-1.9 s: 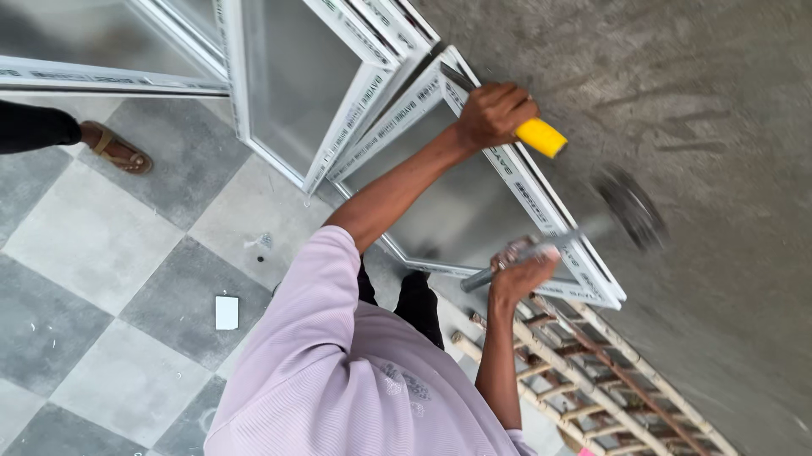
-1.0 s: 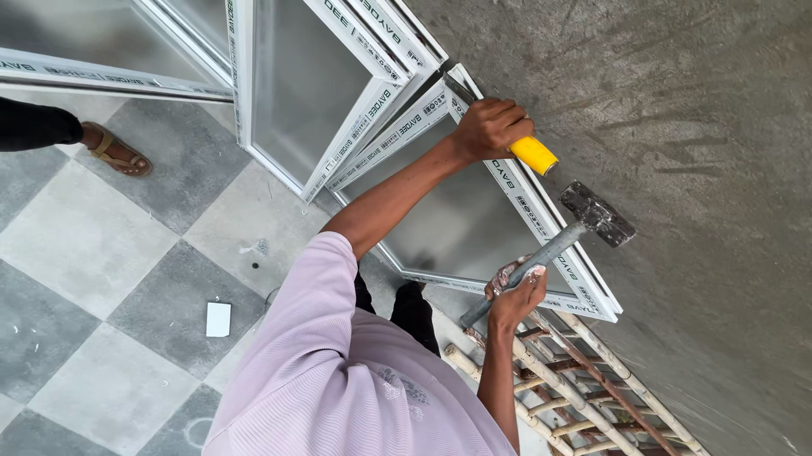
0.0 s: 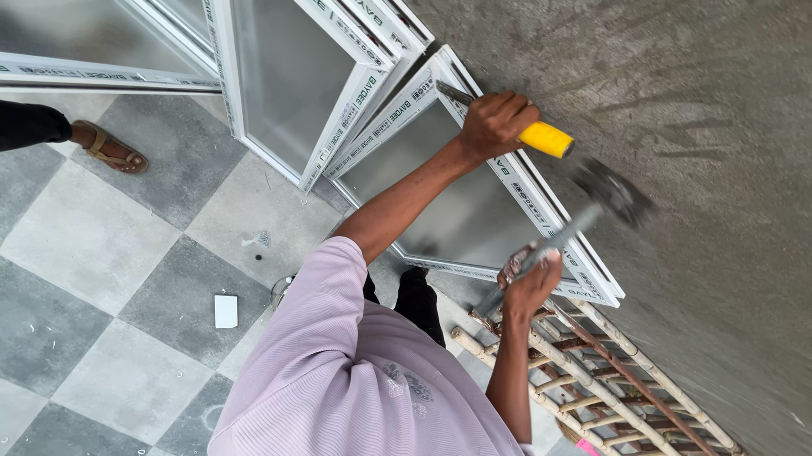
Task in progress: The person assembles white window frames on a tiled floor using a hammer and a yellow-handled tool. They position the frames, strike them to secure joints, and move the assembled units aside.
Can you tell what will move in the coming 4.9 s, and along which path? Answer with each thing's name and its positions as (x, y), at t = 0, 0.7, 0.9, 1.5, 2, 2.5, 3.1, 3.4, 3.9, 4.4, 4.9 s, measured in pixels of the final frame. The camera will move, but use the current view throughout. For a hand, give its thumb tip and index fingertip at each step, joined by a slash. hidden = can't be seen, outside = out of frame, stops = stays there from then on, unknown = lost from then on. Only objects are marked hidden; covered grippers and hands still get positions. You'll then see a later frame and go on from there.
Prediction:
yellow-handled chisel: (513, 123) (527, 140) (511, 118) (515, 116) (516, 116) (512, 116) (508, 145) (510, 131) (511, 131) (510, 133) (469, 179)
metal-handled sledge hammer: (568, 232) (606, 238) (597, 238) (575, 222) (577, 224) (566, 213) (572, 249) (574, 255) (562, 229) (581, 238) (553, 255)
left hand: (538, 112)/(527, 116) (551, 124)/(541, 125) (542, 110)/(531, 110) (538, 107)/(529, 110) (535, 107)/(528, 108) (531, 111)/(526, 110) (529, 135)/(520, 133) (530, 127)/(526, 126) (531, 124)/(526, 125) (525, 129)/(527, 126) (482, 173)/(486, 162)
right hand: (550, 252)/(530, 246) (589, 258)/(564, 253) (586, 258)/(560, 253) (569, 245)/(548, 241) (558, 242)/(539, 232) (565, 235)/(542, 233) (558, 265)/(536, 259) (566, 271)/(541, 265) (551, 252)/(531, 247) (560, 254)/(538, 245) (533, 274)/(515, 270)

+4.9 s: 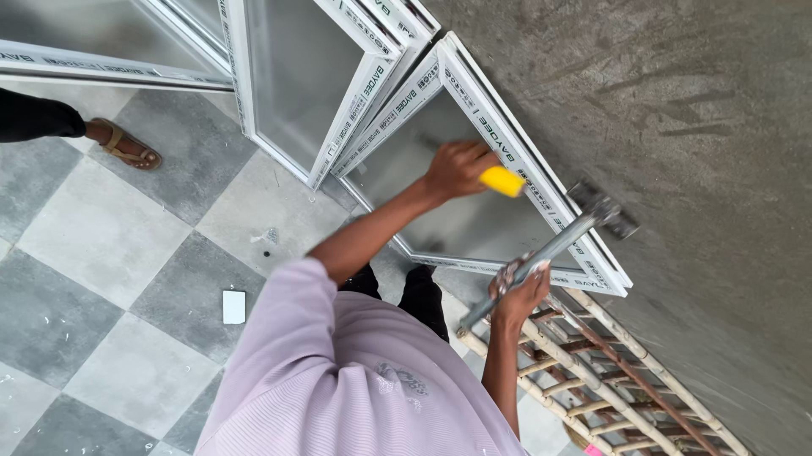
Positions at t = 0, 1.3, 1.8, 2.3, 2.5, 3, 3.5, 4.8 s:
yellow-handled chisel: (475, 170) (443, 219) (551, 250) (586, 250) (595, 247) (614, 238) (629, 247) (642, 239)
metal-handled sledge hammer: (558, 244) (495, 305) (540, 374) (598, 376) (631, 379) (691, 317) (748, 288) outside
left hand: (487, 164)/(491, 152) (477, 217)/(468, 188) (575, 250)/(557, 249) (612, 251)/(601, 256) (624, 251)/(612, 253) (632, 251)/(627, 238) (651, 261)/(640, 255) (658, 253)/(641, 250)
right hand: (537, 263)/(519, 260) (483, 331)/(476, 332) (532, 390)/(527, 391) (594, 393)/(582, 392) (629, 402)/(614, 401) (705, 359)/(710, 329) (754, 317)/(751, 291) (790, 303)/(784, 285)

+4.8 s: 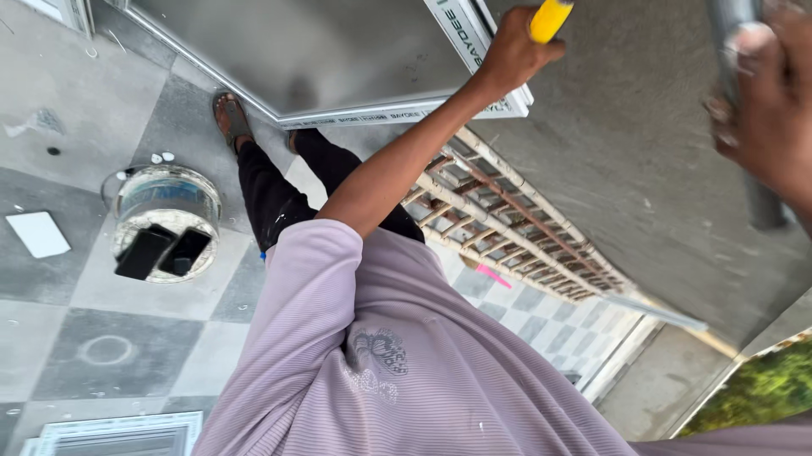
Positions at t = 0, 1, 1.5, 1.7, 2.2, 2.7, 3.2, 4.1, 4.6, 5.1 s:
yellow-handled chisel: (543, 28) (523, 41) (535, 43) (536, 65) (534, 63) (519, 54) (531, 58) (514, 63) (521, 58) (516, 63)
metal-handled sledge hammer: (738, 44) (668, 80) (696, 42) (650, 39) (669, 77) (655, 57) (658, 41) (614, 78) (633, 40) (675, 70)
left hand: (560, 44)/(542, 43) (546, 60)/(540, 47) (555, 60)/(541, 62) (552, 76)/(544, 68) (557, 76)/(544, 76) (546, 72)/(538, 67) (551, 77)/(538, 77) (541, 74)/(529, 77) (545, 74)/(534, 74) (541, 82)/(530, 81)
right hand: (707, 67)/(699, 48) (698, 128)/(686, 86) (707, 70)/(695, 45) (691, 73)/(684, 51) (710, 129)/(696, 92) (679, 100)/(670, 48) (691, 85)/(687, 57) (661, 126)/(657, 79) (667, 93)/(659, 42) (703, 133)/(697, 144)

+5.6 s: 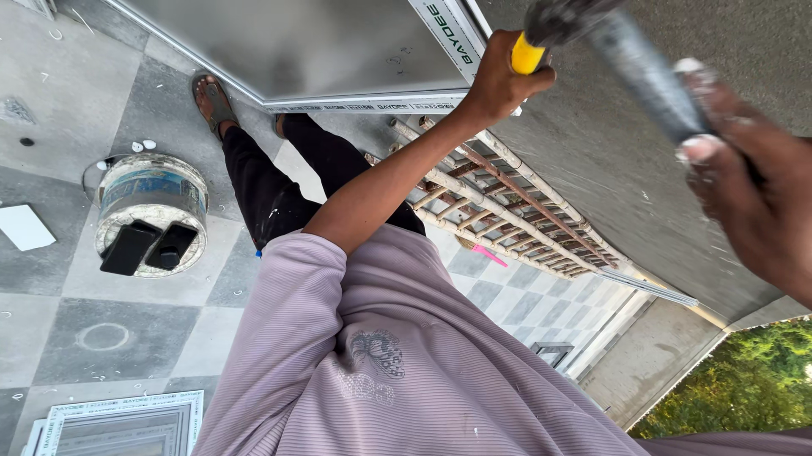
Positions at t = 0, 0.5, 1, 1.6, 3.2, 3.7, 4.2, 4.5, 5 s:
yellow-handled chisel: (525, 58) (534, 62) (524, 61) (532, 62) (503, 77) (529, 47) (523, 50) (518, 62) (533, 50)
metal-handled sledge hammer: (644, 79) (634, 65) (661, 109) (706, 61) (640, 115) (650, 71) (659, 31) (640, 84) (644, 62)
left hand: (552, 75)/(538, 77) (551, 83)/(544, 78) (556, 81)/(547, 79) (559, 84)/(546, 82) (541, 89)/(527, 92) (571, 71)/(559, 62) (579, 64)/(564, 28) (548, 75)/(534, 66) (555, 69)/(540, 33)
right hand: (685, 144)/(679, 120) (684, 133)/(686, 76) (707, 174)/(704, 139) (710, 122)/(714, 59) (680, 177)/(690, 127) unknown

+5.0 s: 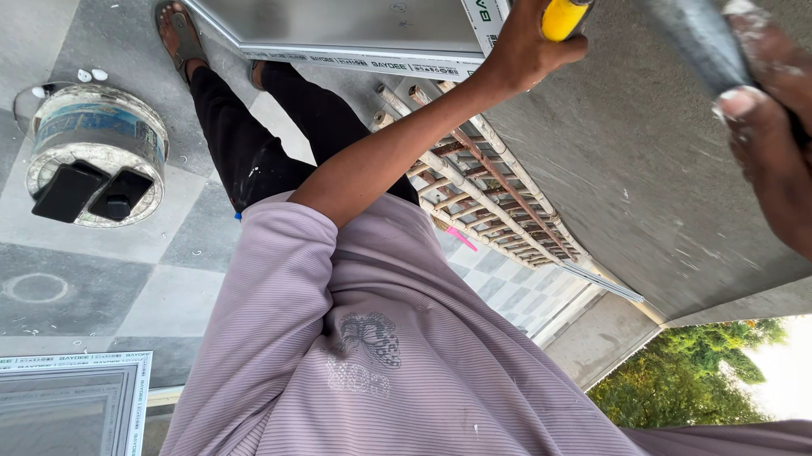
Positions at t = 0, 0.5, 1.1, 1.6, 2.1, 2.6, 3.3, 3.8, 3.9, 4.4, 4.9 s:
yellow-handled chisel: (558, 23) (544, 41) (550, 24) (560, 17) (543, 38) (553, 37) (560, 28) (530, 37) (529, 39) (538, 47) (484, 84)
metal-handled sledge hammer: (704, 44) (759, 60) (708, 62) (710, 32) (716, 49) (673, 34) (697, 41) (717, 95) (711, 88) (708, 47) (627, 160)
left hand: (579, 49)/(569, 4) (567, 66)/(555, 55) (570, 50)/(565, 10) (578, 44)/outside (572, 63)/(555, 51) (580, 54)/(564, 34) (579, 55)/(568, 49) (560, 58)/(545, 52) (563, 58)/(548, 50) (566, 71)/(554, 62) (485, 85)/(511, 48)
right hand: (720, 104)/(727, 61) (736, 138)/(752, 95) (722, 113)/(733, 92) (704, 97)/(732, 75) (743, 110)/(747, 104) (724, 107)/(725, 57) (738, 113)/(742, 62) (740, 165)/(754, 118) (736, 162)/(755, 112) (739, 121)/(764, 57) (631, 206)/(622, 195)

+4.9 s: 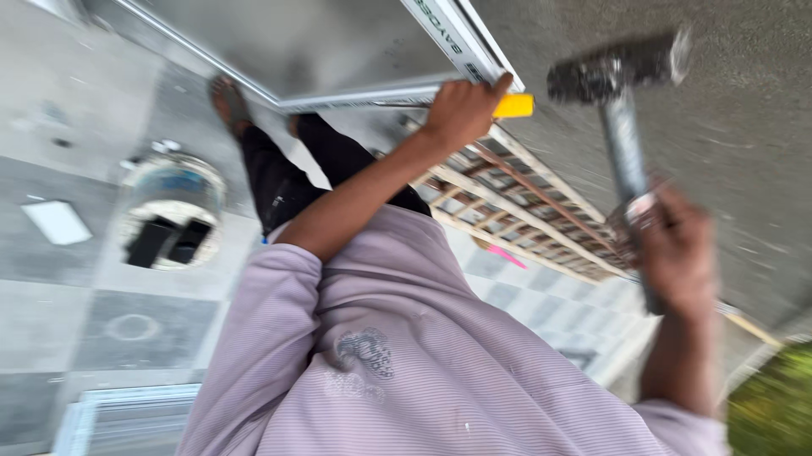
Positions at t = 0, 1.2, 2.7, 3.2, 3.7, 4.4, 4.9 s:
yellow-handled chisel: (488, 106) (426, 85) hidden hidden (409, 146) (414, 164) (410, 167)
metal-handled sledge hammer: (627, 158) (523, 146) (443, 312) (435, 298) (440, 291) (409, 229) (397, 224)
left hand: (490, 107)/(508, 70) (442, 83)/(463, 49) unknown
right hand: (637, 203)/(628, 194) (492, 160)/(489, 170) (424, 317)/(409, 329) (417, 304)/(405, 320) (428, 293)/(413, 304) (407, 214)/(401, 220) (389, 209)/(393, 213)

